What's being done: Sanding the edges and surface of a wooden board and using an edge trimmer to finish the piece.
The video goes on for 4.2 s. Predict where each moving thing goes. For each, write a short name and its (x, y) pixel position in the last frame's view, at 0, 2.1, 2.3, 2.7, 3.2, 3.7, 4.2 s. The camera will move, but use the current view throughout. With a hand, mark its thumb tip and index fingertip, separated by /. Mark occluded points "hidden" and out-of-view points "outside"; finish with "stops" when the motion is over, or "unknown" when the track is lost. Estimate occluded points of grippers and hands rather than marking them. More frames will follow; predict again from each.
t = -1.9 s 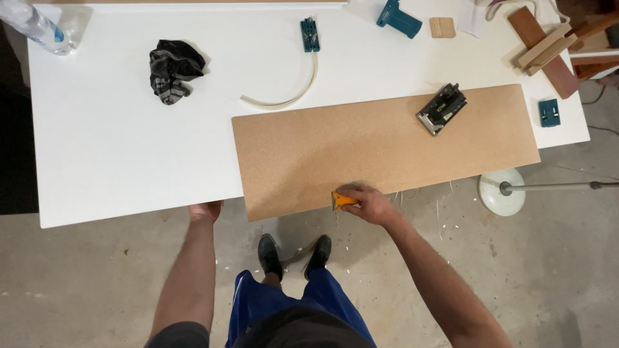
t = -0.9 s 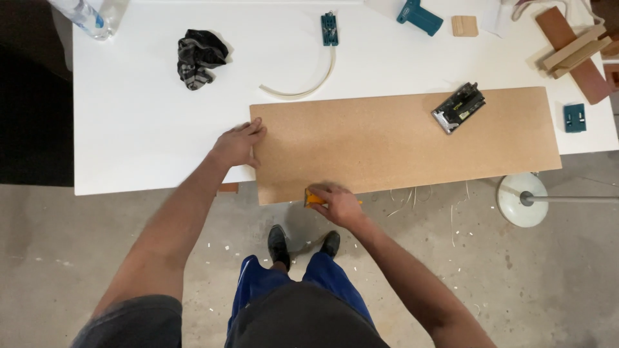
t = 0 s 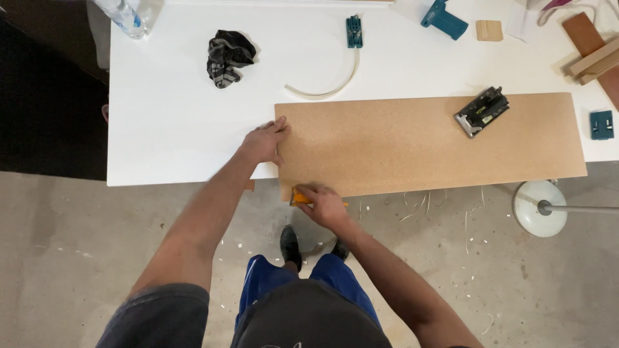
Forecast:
orange scraper: (303, 198) (373, 42) stops
black hand sanding block: (482, 111) (503, 122) (498, 149) (457, 241) (287, 227) (364, 199) (361, 197)
right hand: (297, 204)/(296, 185) (520, 121)/(507, 119) (512, 154)/(500, 144) (472, 249)/(450, 248) (298, 229)/(290, 229) (368, 201)/(360, 204) (365, 199)/(359, 202)

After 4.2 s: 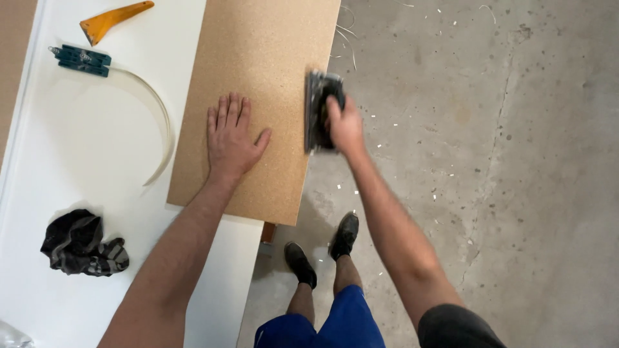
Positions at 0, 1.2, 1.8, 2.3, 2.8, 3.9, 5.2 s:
black hand sanding block: (324, 112) (325, 99) (300, 172) (290, 218) (303, 203) (326, 45) outside
left hand: (269, 130)/(247, 100) (265, 129)/(246, 100) (261, 127)/(246, 101) (259, 128)/(245, 101) (264, 135)/(245, 100) (253, 136)/(244, 105) outside
right hand: (328, 108)/(329, 115) (320, 97)/(328, 102) (296, 156)/(308, 160) (289, 204)/(301, 205) (312, 186)/(310, 193) (317, 44)/(326, 54) (353, 0)/(351, 14)

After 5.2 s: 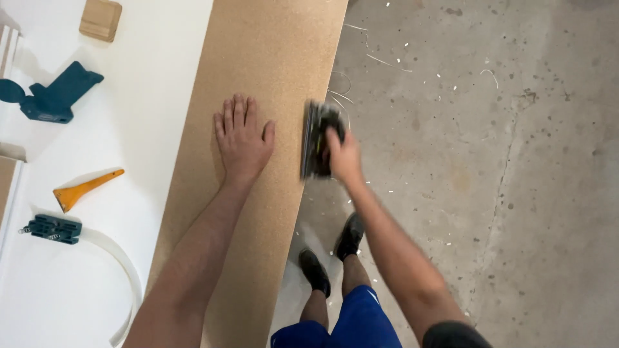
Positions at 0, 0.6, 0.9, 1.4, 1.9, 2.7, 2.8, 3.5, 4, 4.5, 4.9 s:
black hand sanding block: (322, 140) (295, 234) (319, 133) (298, 197) (292, 253) (324, 95) (310, 162) (331, 62) (327, 74) (329, 87) (341, 35)
left hand: (271, 125)/(251, 102) (267, 123)/(249, 101) (266, 123)/(250, 103) (263, 123)/(250, 102) (265, 124)/(250, 102) (268, 130)/(249, 105) (269, 128)/(250, 104) (261, 126)/(249, 103) (261, 129)/(250, 106) (292, 2)/outside (294, 6)/outside
right hand: (326, 145)/(327, 150) (293, 217)/(303, 217) (313, 134)/(321, 139) (292, 186)/(304, 191) (296, 228)/(300, 229) (330, 89)/(332, 92) (312, 153)/(313, 152) (326, 57)/(334, 64) (316, 73)/(329, 79) (338, 71)/(336, 80) (353, 28)/(350, 42)

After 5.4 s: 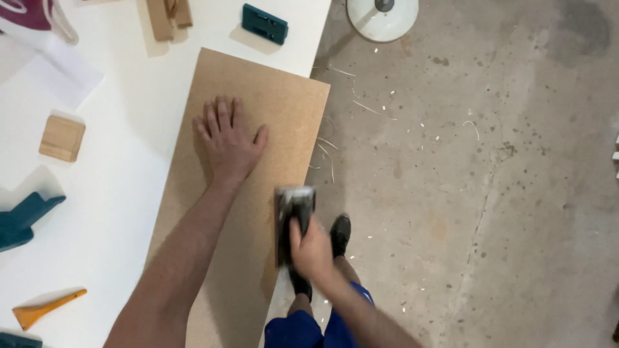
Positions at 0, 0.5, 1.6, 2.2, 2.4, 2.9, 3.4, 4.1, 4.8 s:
black hand sanding block: (294, 225) (283, 247) (314, 134) (322, 118) (307, 170) (310, 139) (325, 99) (286, 223) (292, 193)
left hand: (261, 130)/(234, 102) (261, 129)/(233, 102) (262, 131)/(233, 102) (260, 135)/(233, 104) (261, 133)/(234, 103) (262, 131)/(235, 101) (256, 128)/(235, 102) (252, 127)/(235, 103) (200, 237)/(198, 216)
right hand: (297, 205)/(304, 203) (277, 232)/(292, 231) (323, 129)/(319, 141) (329, 114)/(326, 125) (316, 147)/(317, 156) (304, 133)/(317, 142) (311, 97)/(323, 105) (277, 230)/(290, 225) (281, 185)/(295, 183)

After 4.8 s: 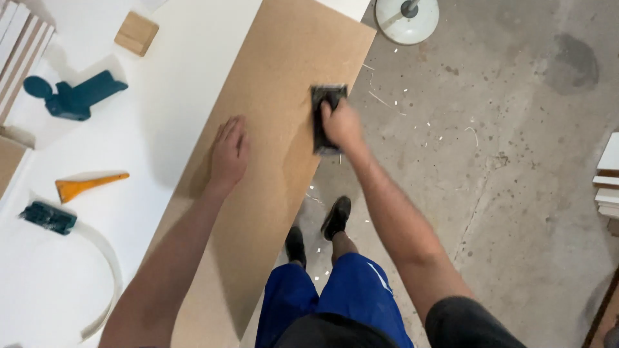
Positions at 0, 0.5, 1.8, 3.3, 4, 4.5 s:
long MDF board: (242, 184) (242, 184) (242, 184) (242, 184) (223, 203) (199, 180)
black hand sanding block: (329, 119) (286, 228) outside (421, 24) outside outside
left hand: (244, 135)/(243, 120) (185, 295)/(177, 275) (185, 301)/(175, 279) unknown
right hand: (322, 107)/(331, 112) (276, 216)/(290, 215) outside outside/(426, 13) outside outside

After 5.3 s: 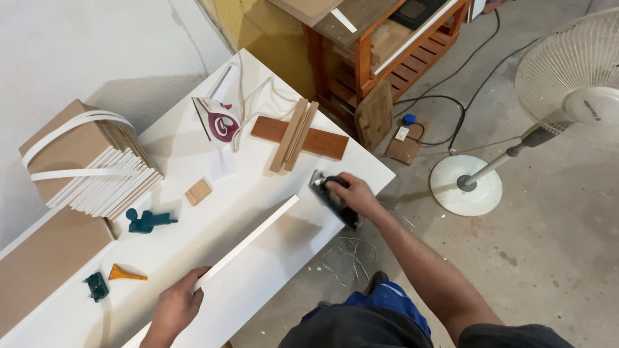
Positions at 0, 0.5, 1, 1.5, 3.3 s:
long MDF board: (193, 288) (157, 301) (184, 275) (202, 271) (200, 284)
black hand sanding block: (336, 199) (353, 190) (354, 196) stops
left hand: (197, 293)/(206, 268) (183, 260)/(183, 249) (160, 277)/(152, 277) outside outside
right hand: (330, 184)/(333, 187) (340, 182)/(352, 170) (205, 235)/(195, 232) (244, 218)/(251, 205) outside

